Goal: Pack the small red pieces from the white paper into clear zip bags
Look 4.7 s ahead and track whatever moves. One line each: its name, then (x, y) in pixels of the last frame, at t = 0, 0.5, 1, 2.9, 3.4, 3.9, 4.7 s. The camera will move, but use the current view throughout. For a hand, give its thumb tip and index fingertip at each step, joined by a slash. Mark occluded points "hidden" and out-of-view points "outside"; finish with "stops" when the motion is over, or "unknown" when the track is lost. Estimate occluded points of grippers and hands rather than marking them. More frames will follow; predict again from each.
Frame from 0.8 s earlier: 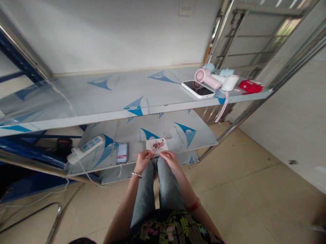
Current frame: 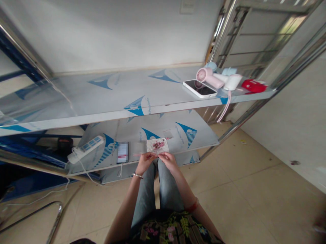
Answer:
clear zip bag with red pieces: (156, 156) (155, 156) (152, 156) (140, 155) stops
empty clear zip bag: (168, 134) (168, 134) (168, 134) (168, 134) (162, 143) (155, 156) (159, 171)
left hand: (158, 155)/(157, 157) (158, 155)/(157, 159) (155, 155)/(155, 159) (137, 154)/(136, 152) (139, 151)/(139, 149) (153, 148)/(155, 148) (158, 170)/(161, 164)

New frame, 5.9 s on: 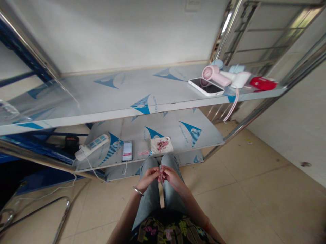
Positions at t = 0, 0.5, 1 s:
left hand: (163, 170)/(163, 177) (161, 165)/(162, 173) (160, 166)/(161, 170)

